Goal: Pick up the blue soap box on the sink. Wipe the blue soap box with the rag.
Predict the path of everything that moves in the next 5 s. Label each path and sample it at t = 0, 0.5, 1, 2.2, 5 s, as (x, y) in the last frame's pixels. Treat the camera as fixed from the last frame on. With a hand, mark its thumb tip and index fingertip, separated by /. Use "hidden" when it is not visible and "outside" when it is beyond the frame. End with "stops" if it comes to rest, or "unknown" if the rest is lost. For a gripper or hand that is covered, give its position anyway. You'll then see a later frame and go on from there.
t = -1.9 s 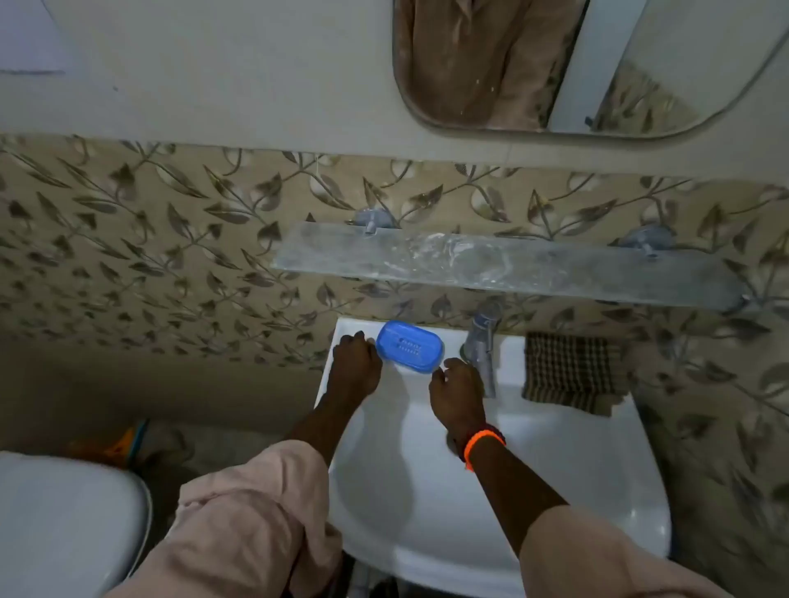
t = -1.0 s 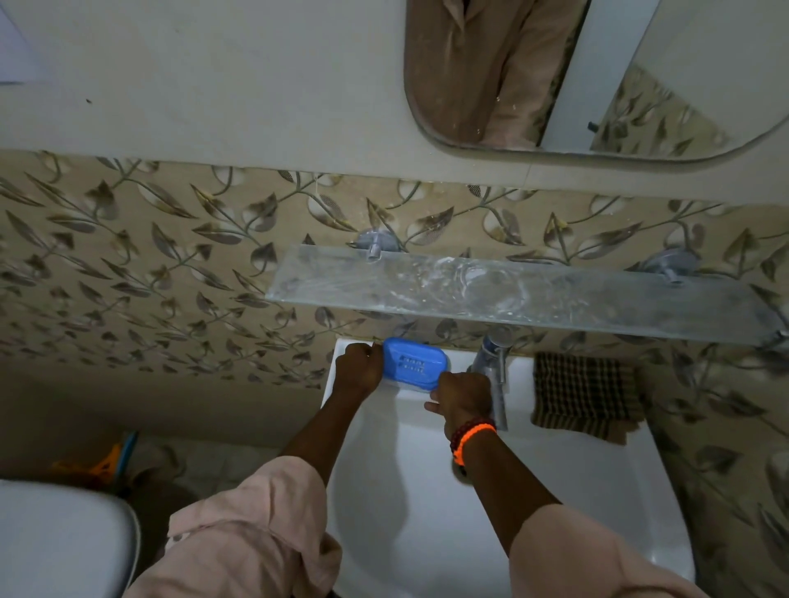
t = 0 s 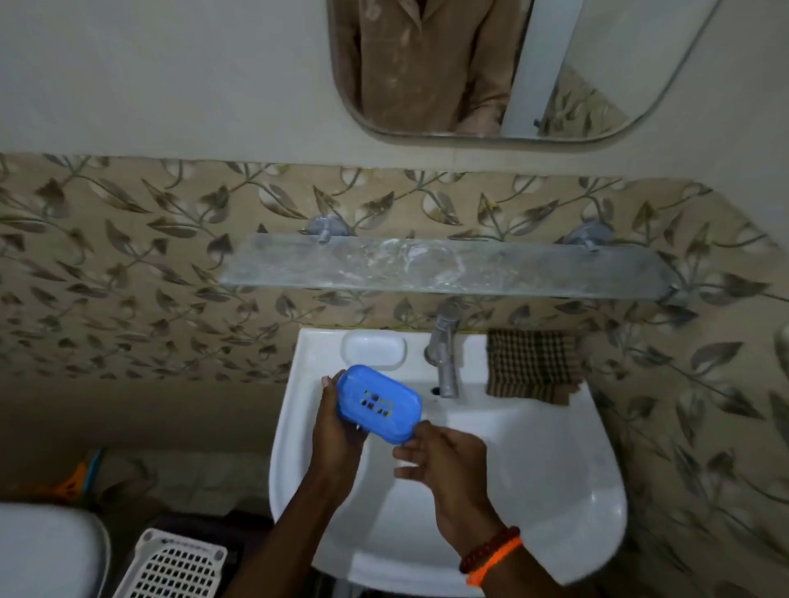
blue soap box: (378, 403) (430, 465) (439, 451) (421, 447) (395, 426)
brown checked rag: (533, 365) (533, 365) (529, 356) hidden (512, 438)
left hand: (329, 381)/(365, 378) (391, 418)/(438, 430) (407, 401)/(452, 425) (394, 392)/(445, 409) (354, 350)/(414, 369)
right hand: (415, 427)/(406, 436) (516, 421)/(524, 406) (521, 384)/(520, 392) (422, 478)/(404, 472) (427, 454)/(417, 438)

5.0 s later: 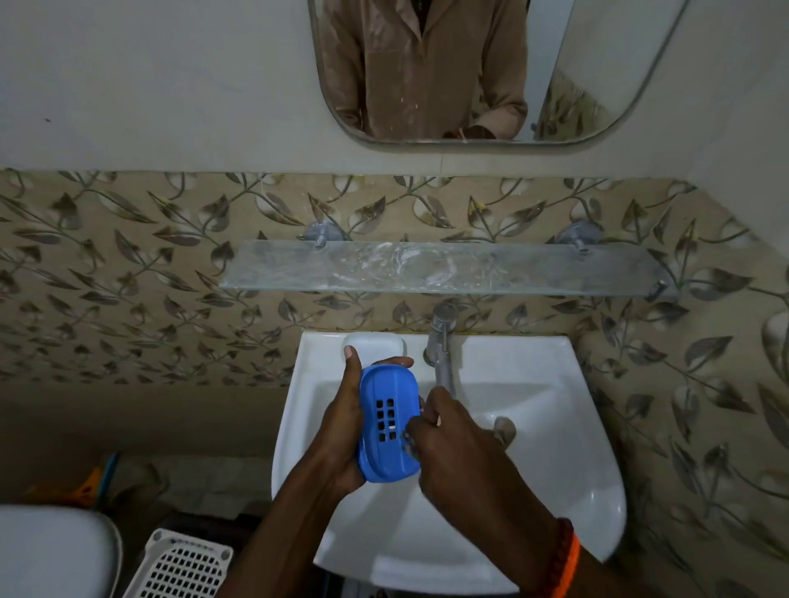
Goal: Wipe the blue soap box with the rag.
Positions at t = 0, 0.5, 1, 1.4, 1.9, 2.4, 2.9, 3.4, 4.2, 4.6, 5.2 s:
blue soap box: (390, 422) (392, 417) (394, 412) (391, 410) (393, 434) (394, 429) (399, 409) (395, 429) (387, 438) (385, 458) (391, 421)
brown checked rag: (503, 433) (521, 457) (414, 485) (413, 476) (424, 503) (436, 542) (418, 537) (425, 518) (414, 520) (412, 492) (391, 526)
right hand: (421, 449)/(411, 434) (423, 445)/(417, 437) (402, 445)/(393, 435) (406, 442)/(396, 436) (407, 441)/(401, 447) (409, 468)/(404, 454) (389, 458)/(384, 455) (418, 453)/(412, 443) (408, 442)/(400, 436) (403, 408)/(398, 403) (381, 463)/(369, 459)

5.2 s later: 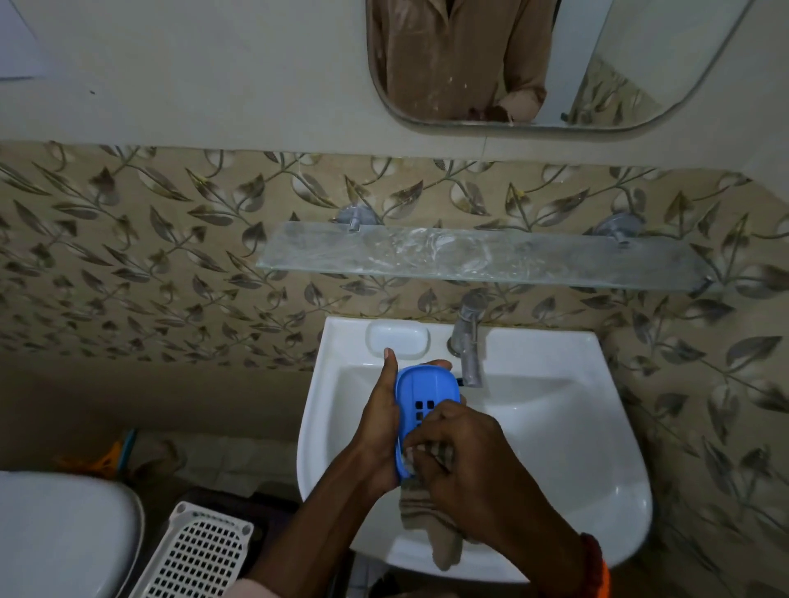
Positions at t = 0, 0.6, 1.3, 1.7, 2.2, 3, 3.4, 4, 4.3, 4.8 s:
blue soap box: (423, 407) (415, 406) (432, 448) (412, 424) (405, 418) (399, 393) (403, 392) (415, 403) (423, 403) (435, 477)
brown checked rag: (428, 509) (428, 478) (464, 474) (441, 517) (447, 465) (441, 465) (449, 470) (467, 437) (469, 449) (458, 495)
left hand: (389, 351)/(448, 373) (387, 371)/(438, 380) (403, 366)/(455, 399) (387, 344)/(437, 374) (385, 333)/(435, 377) (350, 340)/(414, 344) (356, 363)/(420, 364) (366, 378)/(427, 375) (405, 383)/(448, 403) (416, 368)/(480, 403)
right hand: (416, 447)/(405, 443) (435, 397)/(437, 393) (445, 428)/(434, 414) (426, 463)/(416, 451) (431, 442)/(418, 423) (460, 415)/(458, 396) (474, 424)/(466, 408) (479, 434)/(466, 413) (475, 412)/(475, 393) (460, 440)/(451, 416)

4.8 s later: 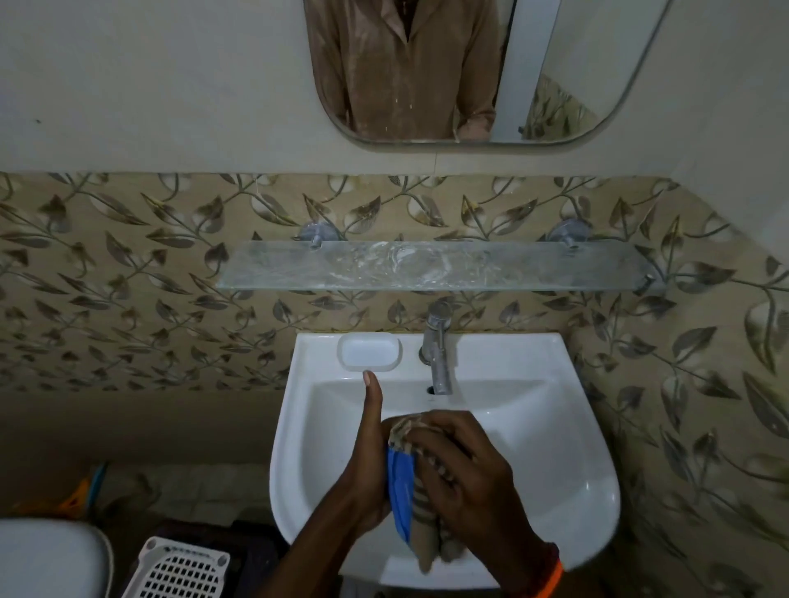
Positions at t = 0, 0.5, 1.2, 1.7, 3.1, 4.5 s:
blue soap box: (401, 487) (374, 493) (407, 428) (435, 386) (441, 436) (428, 434)
brown checked rag: (424, 503) (427, 501) (438, 423) (406, 485) (508, 437) (462, 482)
left hand: (378, 380)/(444, 409) (458, 459)/(442, 335) (434, 422)/(446, 428) (404, 435)/(427, 439) (445, 447)/(474, 425) (453, 432)/(463, 415)
right hand: (425, 448)/(415, 425) (420, 445)/(410, 411) (436, 413)/(426, 387) (367, 496)/(384, 455) (489, 410)/(487, 388) (447, 456)/(435, 432)

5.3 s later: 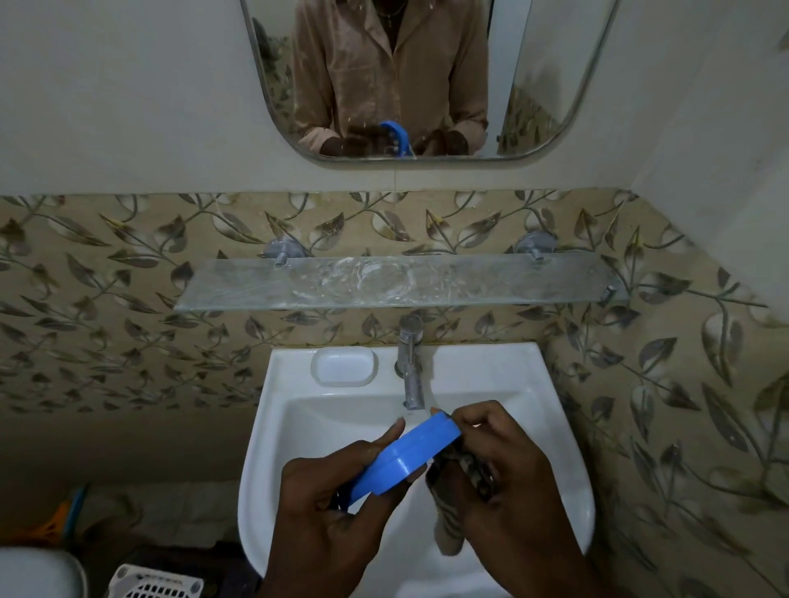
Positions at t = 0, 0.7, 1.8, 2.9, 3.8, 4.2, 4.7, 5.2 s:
blue soap box: (403, 457) (397, 462) (392, 463) (377, 461) (368, 451) (371, 450) (366, 451) (358, 455)
brown checked rag: (451, 491) (439, 523) (462, 464) (441, 497) (409, 514) (415, 483) (419, 470) (403, 463)
left hand: (424, 480)/(399, 458) (396, 478)/(397, 434) (395, 482)/(400, 433) (400, 468)/(402, 437) (393, 453)/(400, 443) (389, 455)/(397, 430) (390, 455)/(391, 429) (388, 455)/(389, 436)
right hand: (444, 456)/(425, 418) (460, 454)/(433, 424) (436, 450)/(432, 421) (435, 454)/(411, 424) (421, 455)/(388, 437) (426, 445)/(411, 427) (430, 445)/(414, 417) (383, 468)/(371, 444)

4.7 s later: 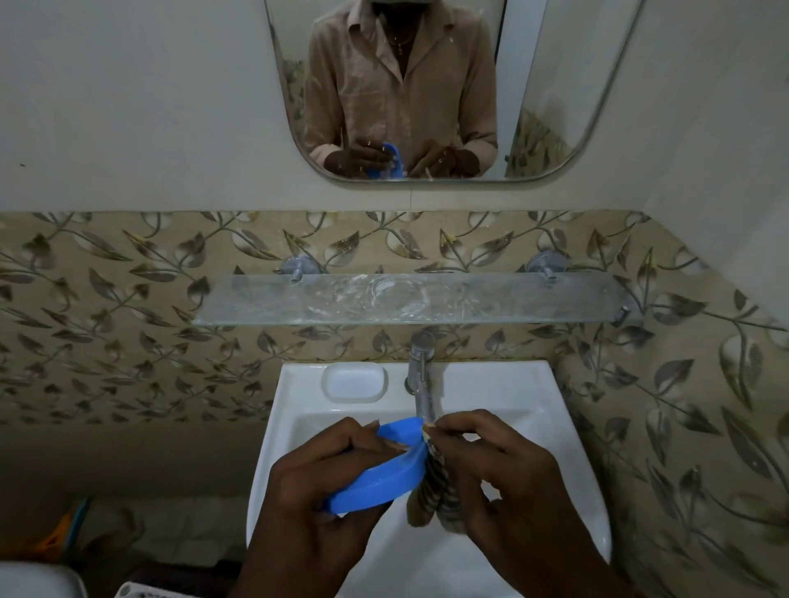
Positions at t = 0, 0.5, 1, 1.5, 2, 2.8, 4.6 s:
blue soap box: (385, 471) (376, 475) (386, 473) (367, 469) (362, 462) (368, 461) (362, 446)
brown checked rag: (436, 491) (421, 483) (447, 490) (420, 473) (422, 469) (451, 477) (427, 509)
left hand: (409, 475)/(410, 449) (406, 475)/(408, 456) (402, 478)/(403, 457) (401, 469)/(395, 445) (405, 470)/(394, 451) (401, 454)/(402, 465) (360, 424)/(371, 407)
right hand: (448, 465)/(431, 437) (401, 488)/(389, 464) (474, 445)/(450, 415) (433, 482)/(422, 451) (430, 480)/(427, 419) (454, 448)/(430, 401) (435, 504)/(400, 490)

